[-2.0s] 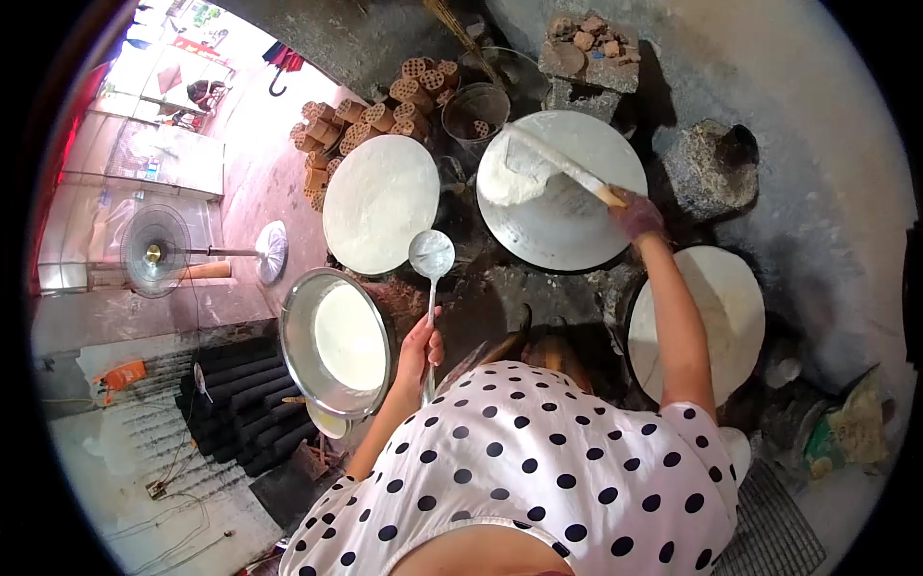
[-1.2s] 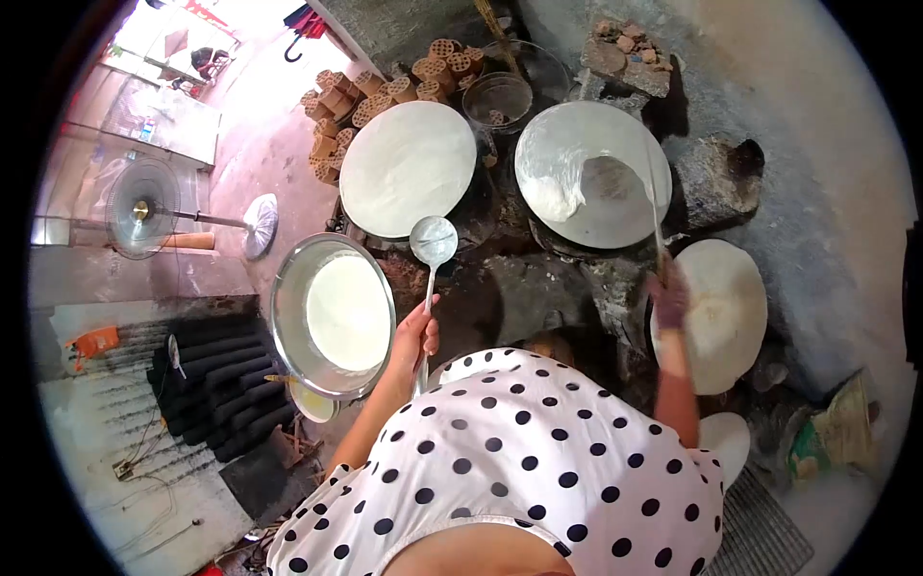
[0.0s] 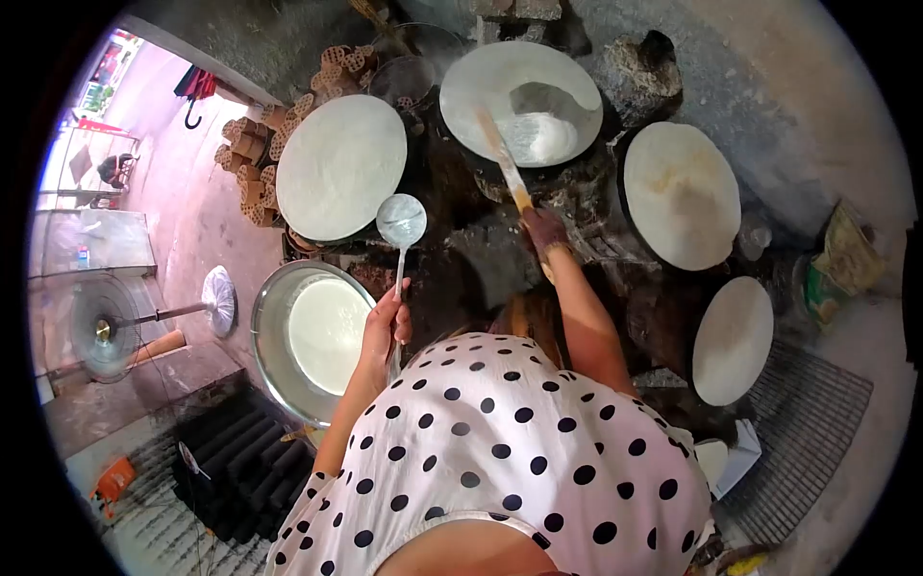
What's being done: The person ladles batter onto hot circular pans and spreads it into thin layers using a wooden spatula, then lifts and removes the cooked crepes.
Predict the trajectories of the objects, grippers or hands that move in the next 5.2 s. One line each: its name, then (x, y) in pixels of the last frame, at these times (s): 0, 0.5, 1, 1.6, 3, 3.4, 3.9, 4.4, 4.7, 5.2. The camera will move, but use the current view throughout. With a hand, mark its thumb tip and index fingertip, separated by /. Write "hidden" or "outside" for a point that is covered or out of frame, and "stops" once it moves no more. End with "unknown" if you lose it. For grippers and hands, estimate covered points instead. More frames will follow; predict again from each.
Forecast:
metal ladle: (401, 252) (440, 212) (458, 205) (452, 214) (485, 131) (439, 246) (440, 295) (429, 296) (435, 292) (553, 216)
long wooden spatula: (509, 170) (553, 172) (596, 129) (582, 123) (540, 167) (518, 241) (618, 279) (616, 269) (610, 281) (749, 202)
left hand: (395, 295)/(407, 281) (434, 259)/(445, 245) (451, 248)/(462, 235) (447, 260)/(457, 246) (474, 152)/(488, 145) (424, 262)/(442, 253) (422, 327)/(438, 317) (414, 327)/(429, 316) (416, 318)/(432, 308) (524, 266)/(535, 255)
right hand: (527, 212)/(525, 223) (575, 208)/(572, 223) (584, 169)/(594, 165) (582, 156)/(586, 150) (560, 198)/(565, 192) (536, 308)/(548, 292) (616, 304)/(621, 313) (610, 285)/(617, 294) (608, 292)/(617, 302) (740, 232)/(735, 240)

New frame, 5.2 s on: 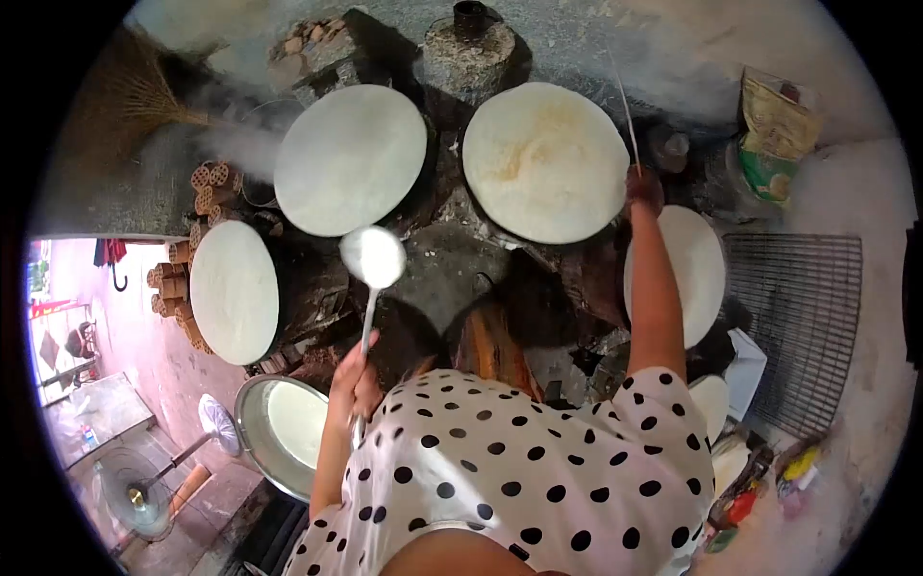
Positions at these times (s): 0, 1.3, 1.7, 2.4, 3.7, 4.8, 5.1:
metal ladle: (372, 294) (571, 355) (635, 434) (648, 451) (657, 462) (463, 446) (448, 447)
long wooden spatula: (630, 130) (765, 530) (741, 482) (697, 414) (708, 527) (565, 388) (579, 396)
thin round crepe: (545, 163) (701, 492) (729, 504) (724, 497) hidden hidden hidden
thin round crepe: (708, 406) (708, 406) (708, 406) (708, 406) (713, 479) stops
left hand: (360, 359)/(375, 336) (540, 376)/(550, 369) (614, 453)/(616, 445) (620, 487)/(628, 467) (639, 485)/(640, 473) (461, 478)/(461, 466) (446, 474)/(450, 467)
right hand: (633, 167)/(632, 176) (714, 525)/(729, 530) (725, 517)/(729, 512) (681, 457)/(690, 453) (695, 513)/(686, 511) (591, 413)/(598, 409) (605, 398)/(611, 393)

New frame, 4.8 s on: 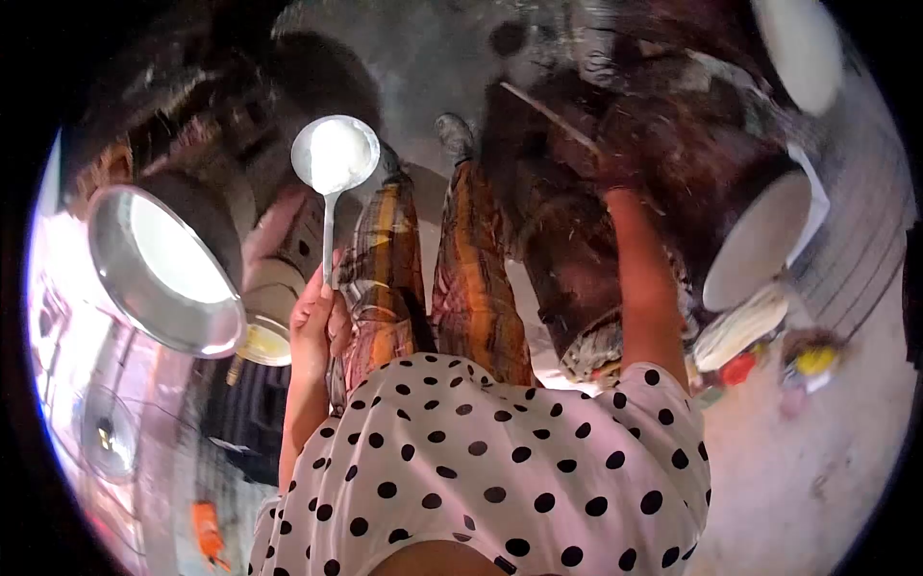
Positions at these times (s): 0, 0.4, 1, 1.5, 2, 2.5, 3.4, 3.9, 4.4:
metal ladle: (330, 204) (326, 214) (326, 212) (254, 309) (165, 289) (159, 262) (83, 445) outside (781, 361)
long wooden spatula: (557, 121) (579, 141) (570, 145) (422, 108) (133, 248) (174, 239) (89, 374) (559, 342) (705, 388)
left hand: (325, 285)/(334, 253) (319, 273)/(334, 256) (321, 273)/(337, 256) (266, 351)/(265, 326) (176, 300)/(177, 286) (168, 270)/(169, 265) (102, 459)/(94, 439) (327, 557)/(368, 508) (772, 362)/(769, 354)
right hand: (599, 170)/(609, 167) (624, 150)/(632, 146) (618, 144)/(623, 139) (479, 160)/(486, 142) (154, 241)/(144, 234) (189, 244)/(181, 231) (124, 383)/(101, 372) (499, 401)/(535, 407) (641, 408)/(658, 409)

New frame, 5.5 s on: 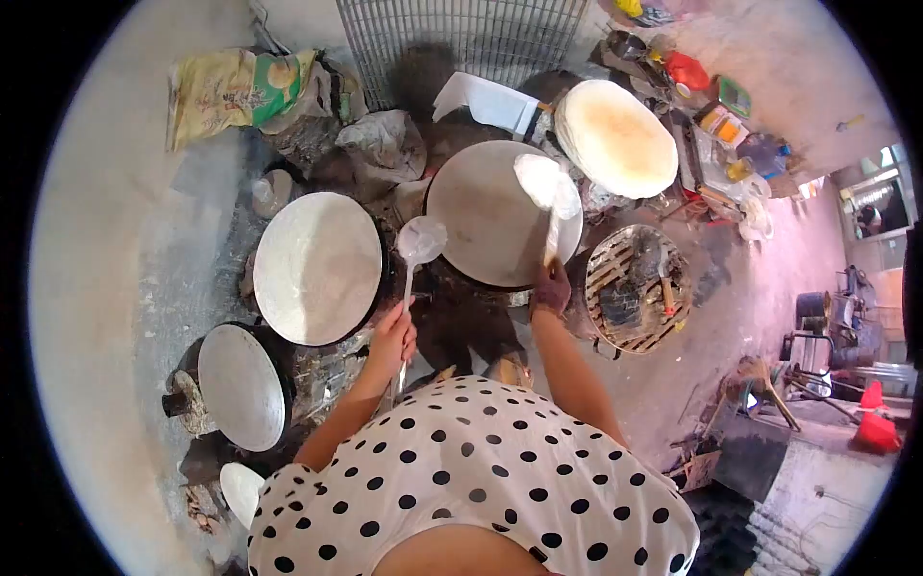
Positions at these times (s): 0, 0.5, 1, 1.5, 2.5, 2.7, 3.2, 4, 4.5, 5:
metal ladle: (411, 271) (378, 284) (399, 293) (401, 306) (406, 326) (408, 329) (424, 356) (384, 406) (373, 414) (404, 383)
long wooden spatula: (554, 228) (543, 214) (521, 193) (526, 199) (502, 190) (519, 208) (492, 205) (505, 254) (514, 270) (537, 264)
left hand: (408, 314)/(415, 300) (379, 322)/(388, 307) (399, 327)/(409, 316) (404, 344)/(413, 330) (410, 358)/(415, 347) (415, 362)/(421, 352) (433, 387)/(436, 376) (391, 438)/(397, 424) (379, 445)/(385, 430) (408, 419)/(414, 403)
right hand: (535, 257)/(543, 251) (544, 248)/(550, 241) (550, 231)/(552, 218) (557, 228)/(555, 219) (551, 221)/(546, 203) (557, 228)/(549, 213) (549, 232)/(542, 218) (505, 308)/(504, 311) (519, 318)/(521, 323) (550, 305)/(551, 312)

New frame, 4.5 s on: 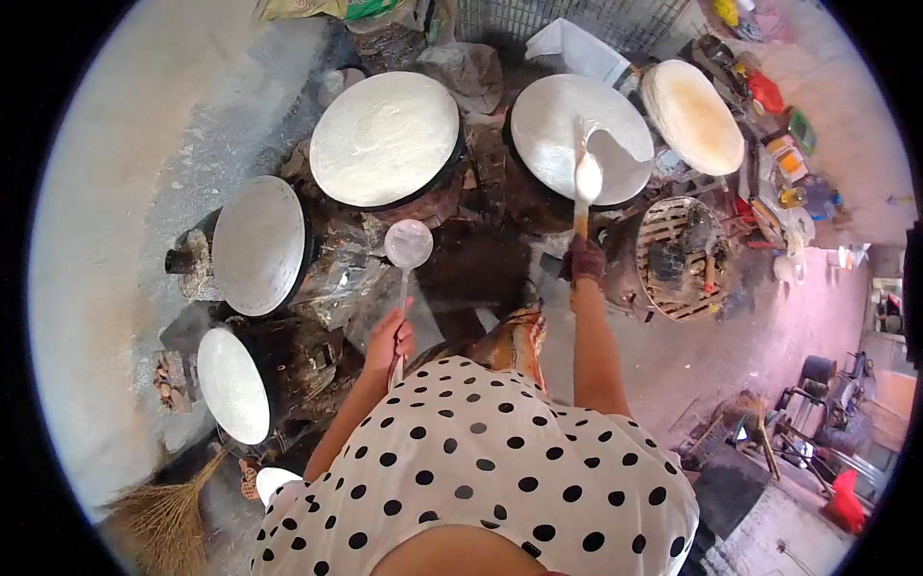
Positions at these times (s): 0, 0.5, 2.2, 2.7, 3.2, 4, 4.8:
metal ladle: (405, 276) (454, 245) (546, 179) (567, 146) (426, 222) (238, 221) (206, 332)
long wooden spatula: (583, 187) (603, 193) (609, 169) (621, 177) (547, 183) (291, 199) (265, 209)
left hand: (399, 313)/(411, 300) (447, 284)/(457, 272) (545, 192)/(549, 197) (561, 170)/(571, 174) (408, 244)/(424, 230) (240, 231)/(245, 230) (220, 348)/(220, 335)
right hand: (576, 233)/(575, 243) (606, 234)/(603, 245) (627, 229)/(629, 217) (608, 221)/(606, 207) (608, 234)/(598, 219) (334, 224)/(328, 207) (285, 247)/(282, 248)

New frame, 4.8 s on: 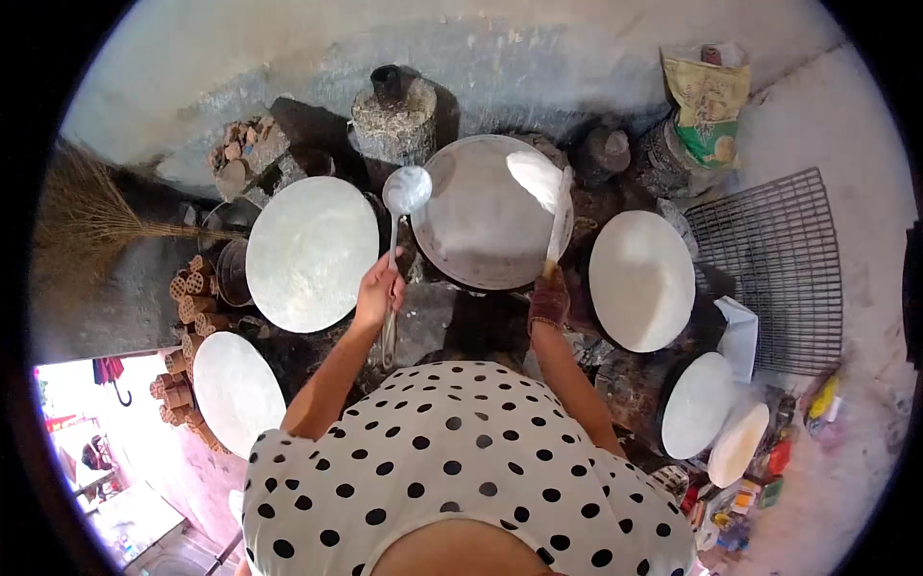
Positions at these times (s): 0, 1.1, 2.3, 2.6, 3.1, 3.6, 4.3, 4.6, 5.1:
metal ladle: (395, 228) (364, 298) (376, 329) (382, 335) (403, 374) (387, 392) (350, 430) (357, 422) (392, 393)
long wooden spatula: (558, 223) (537, 181) (491, 220) (490, 219) (509, 226) (553, 237) (459, 280) (538, 266) (556, 253)
left hand: (394, 264)/(402, 248) (389, 340)/(399, 344) (406, 367)/(416, 370) (412, 372)/(423, 374) (435, 407)/(447, 407) (412, 428)/(424, 430) (373, 463)/(385, 465) (380, 457)/(391, 460) (411, 433)/(421, 435)
right hand: (535, 270)/(526, 261) (547, 228)/(552, 211) (548, 232)/(538, 212) (549, 225)/(536, 207) (564, 227)/(546, 213) (562, 271)/(556, 262) (477, 325)/(475, 336) (541, 316)/(537, 330) (563, 306)/(558, 317)

